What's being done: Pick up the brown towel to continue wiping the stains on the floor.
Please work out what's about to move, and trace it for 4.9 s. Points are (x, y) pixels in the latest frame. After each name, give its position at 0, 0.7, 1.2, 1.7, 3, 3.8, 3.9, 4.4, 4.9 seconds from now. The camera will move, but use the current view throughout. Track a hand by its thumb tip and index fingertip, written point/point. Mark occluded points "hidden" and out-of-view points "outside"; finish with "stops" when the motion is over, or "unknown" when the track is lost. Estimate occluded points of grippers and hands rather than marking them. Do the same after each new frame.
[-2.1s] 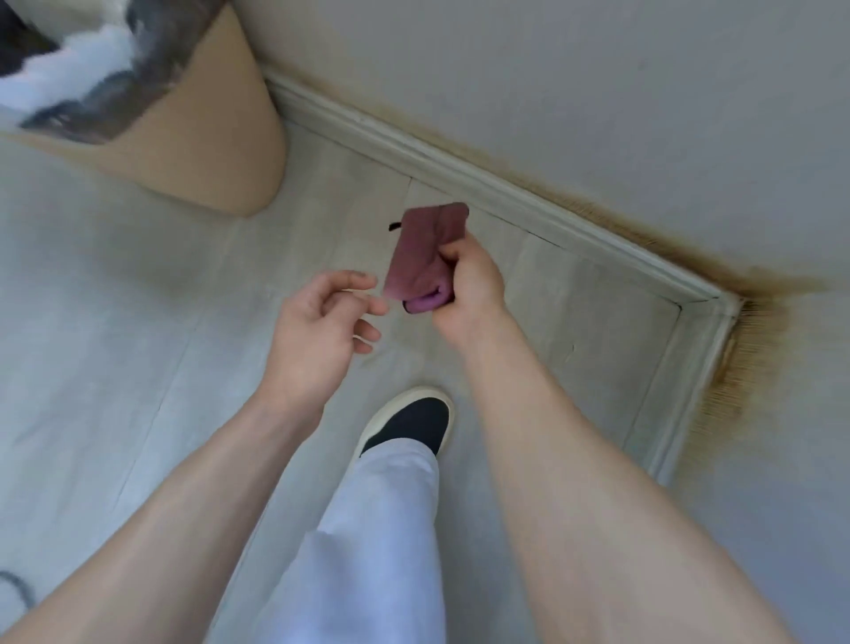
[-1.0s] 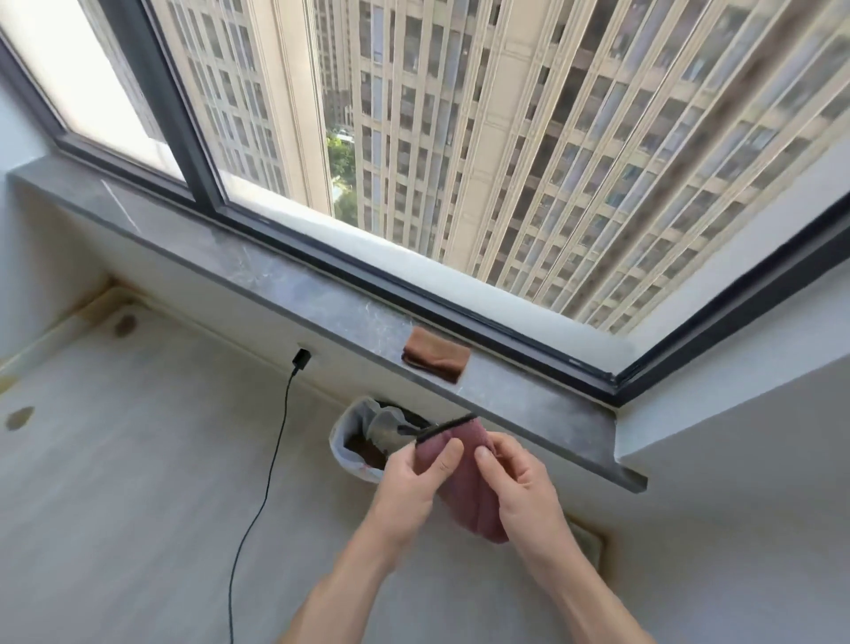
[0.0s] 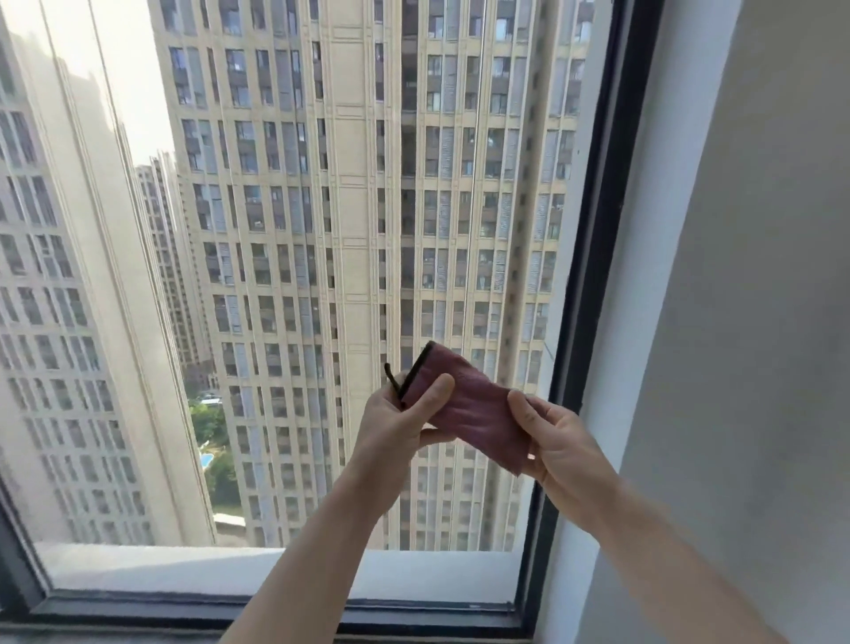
purple towel: (469, 406) (386, 427) (314, 593) outside outside outside outside hidden hidden
left hand: (450, 385)/(453, 382) (368, 384)/(376, 395) (279, 571)/(280, 565) outside/(242, 633) outside outside outside outside outside
right hand: (514, 394)/(490, 400) (410, 373)/(411, 400) (317, 579)/(329, 579) outside outside outside outside outside outside

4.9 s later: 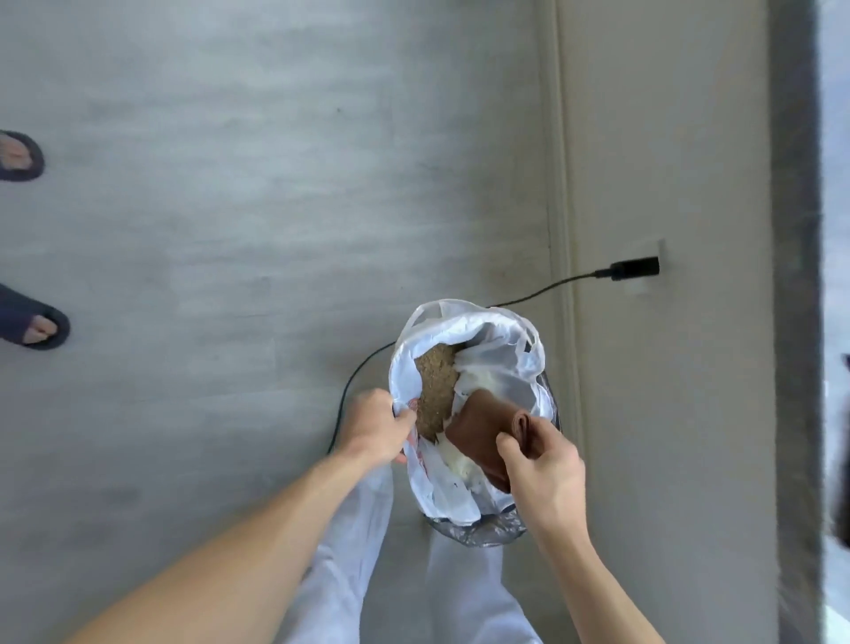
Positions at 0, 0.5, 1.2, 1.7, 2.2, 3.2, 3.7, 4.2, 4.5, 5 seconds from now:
brown towel: (486, 433) (153, 18) outside outside outside outside outside outside outside outside
beige trash bin lined with plastic bags: (471, 414) (230, 178) outside (168, 6) outside stops
left hand: (402, 411)/(395, 432) (121, 193)/(131, 221) outside (111, 1)/(114, 20) outside outside outside outside outside outside
right hand: (508, 441)/(507, 441) outside/(206, 23) outside outside outside outside outside outside outside outside

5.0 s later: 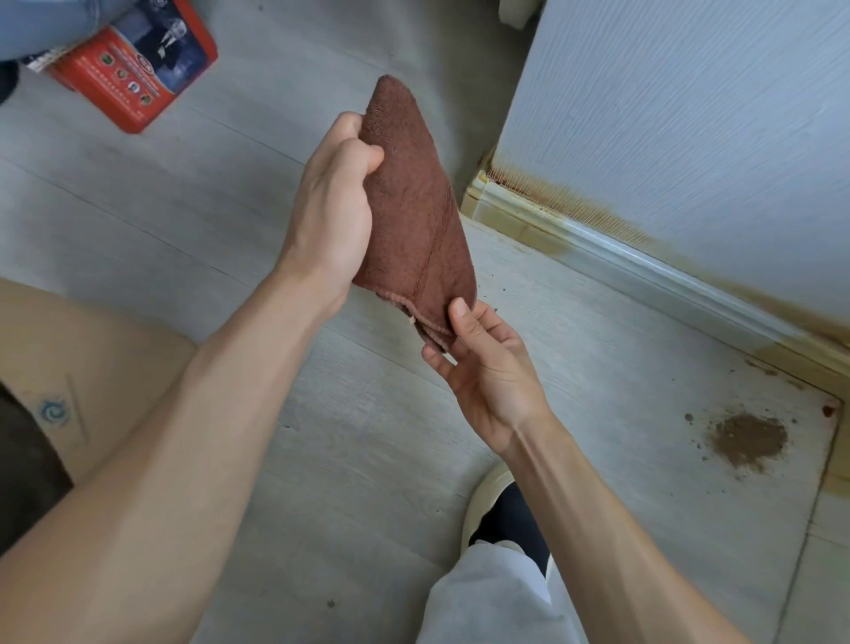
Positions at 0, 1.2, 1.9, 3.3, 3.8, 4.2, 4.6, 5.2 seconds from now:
brown towel: (413, 219) (460, 280) (463, 317) (448, 315) (426, 331) (409, 332) (391, 323) (388, 322)
left hand: (373, 157)/(377, 177) (444, 239)/(447, 248) (445, 263)/(462, 273) (420, 267)/(412, 283) (416, 282)/(398, 307) (414, 270)/(429, 272) (396, 260)/(410, 264) (403, 263)/(406, 279)
right hand: (448, 310)/(454, 312) (552, 267)/(458, 260) (552, 265)/(442, 265) (458, 285)/(431, 285) (444, 301)/(410, 299) (446, 287)/(435, 276) (463, 307)/(465, 308) (468, 309)/(466, 311)

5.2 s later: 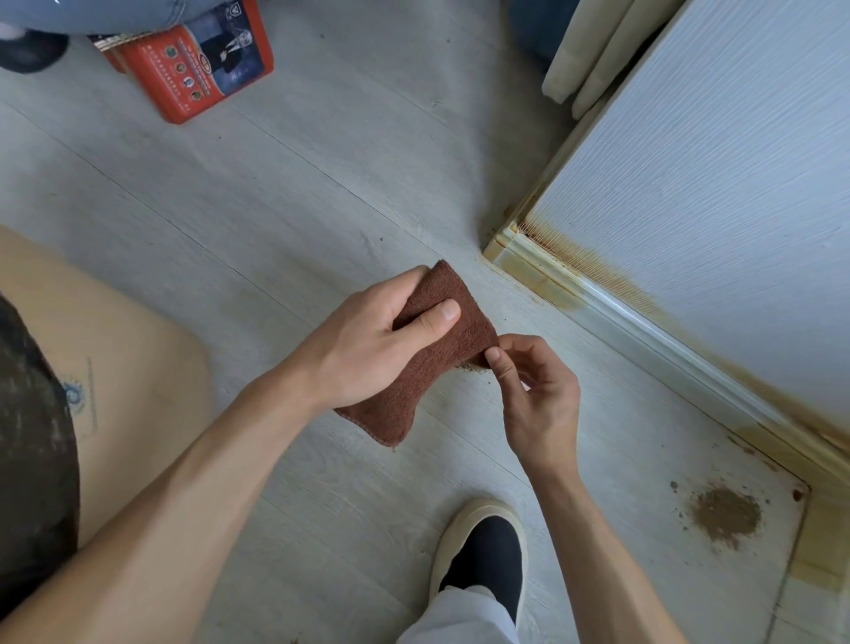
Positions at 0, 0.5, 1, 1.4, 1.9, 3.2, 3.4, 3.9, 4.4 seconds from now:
brown towel: (420, 353) (427, 356) (440, 358) (468, 385) (470, 359) (403, 371) (408, 277) (344, 189) (359, 229)
beige trash bin lined with plastic bags: (82, 398) (82, 398) (82, 398) (82, 398) (82, 398) (82, 398) (82, 398) outside outside
left hand: (458, 301)/(450, 315) (467, 298)/(462, 315) (483, 295)/(476, 311) (503, 324)/(508, 336) (467, 312)/(445, 319) (409, 355)/(406, 377) (335, 325)/(339, 338) (233, 362)/(254, 359) outside
right hand: (493, 351)/(491, 353) (497, 339)/(466, 316) (528, 331)/(525, 314) (557, 323)/(489, 319) (498, 318)/(484, 299) (409, 345)/(395, 359) (405, 259)/(411, 253) (359, 212)/(347, 200) (392, 243)/(373, 232)

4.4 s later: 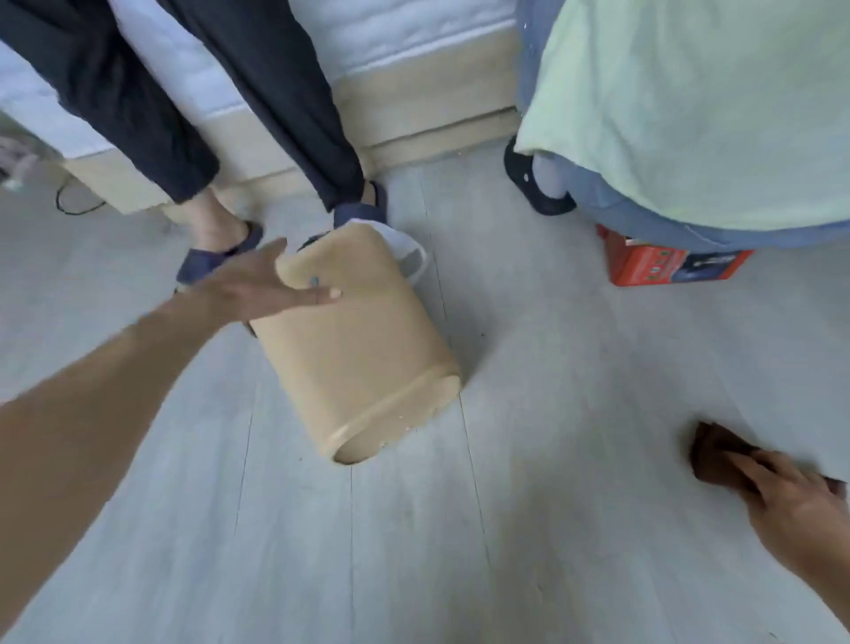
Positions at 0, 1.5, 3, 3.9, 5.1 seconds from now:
brown towel: (733, 458) (690, 452) (822, 473) (669, 330) (762, 575)
beige trash bin lined with plastic bags: (356, 343) (345, 357) (484, 446) stops
left hand: (359, 277)/(291, 235) (365, 411)/(329, 417) (544, 498)/(570, 448) (533, 502)/(562, 446) (535, 507)/(561, 454)
right hand: (771, 501)/(747, 471) (712, 476)/(688, 456) (844, 465)/(840, 447) (667, 330)/(665, 316) (792, 590)/(774, 569)

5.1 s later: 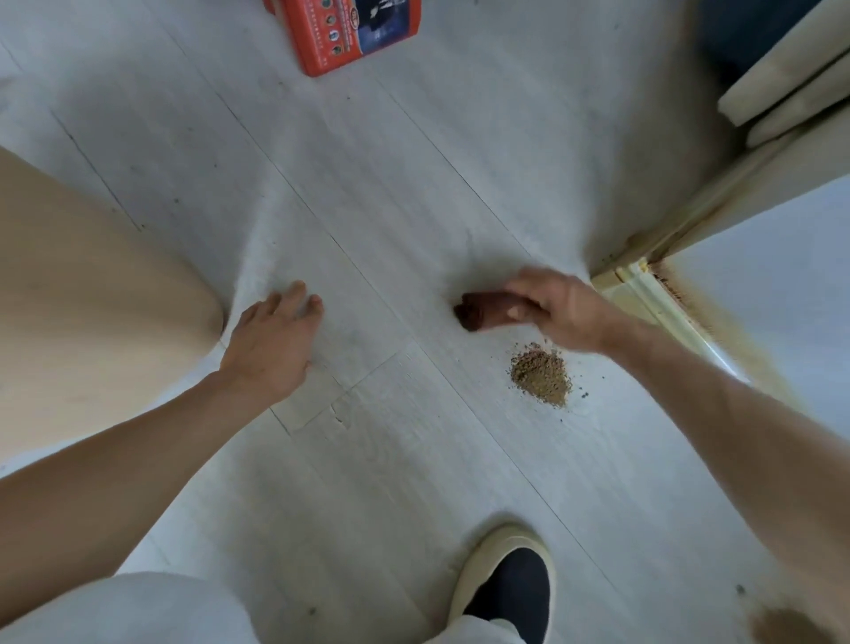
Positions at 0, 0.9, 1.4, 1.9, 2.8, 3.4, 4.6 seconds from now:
brown towel: (494, 309) (680, 432) (620, 407) (575, 397) (469, 355) (250, 412) (525, 317)
left hand: (307, 361)/(313, 296) (399, 358)/(418, 316) (394, 373)/(416, 340) (404, 380)/(424, 350) (297, 343)/(324, 326) (194, 318)/(218, 281) (407, 340)/(425, 332)
right hand: (513, 308)/(501, 300) (697, 414)/(701, 412) (648, 390)/(643, 390) (599, 380)/(597, 379) (483, 336)/(468, 335) (242, 443)/(248, 438) (556, 312)/(542, 320)

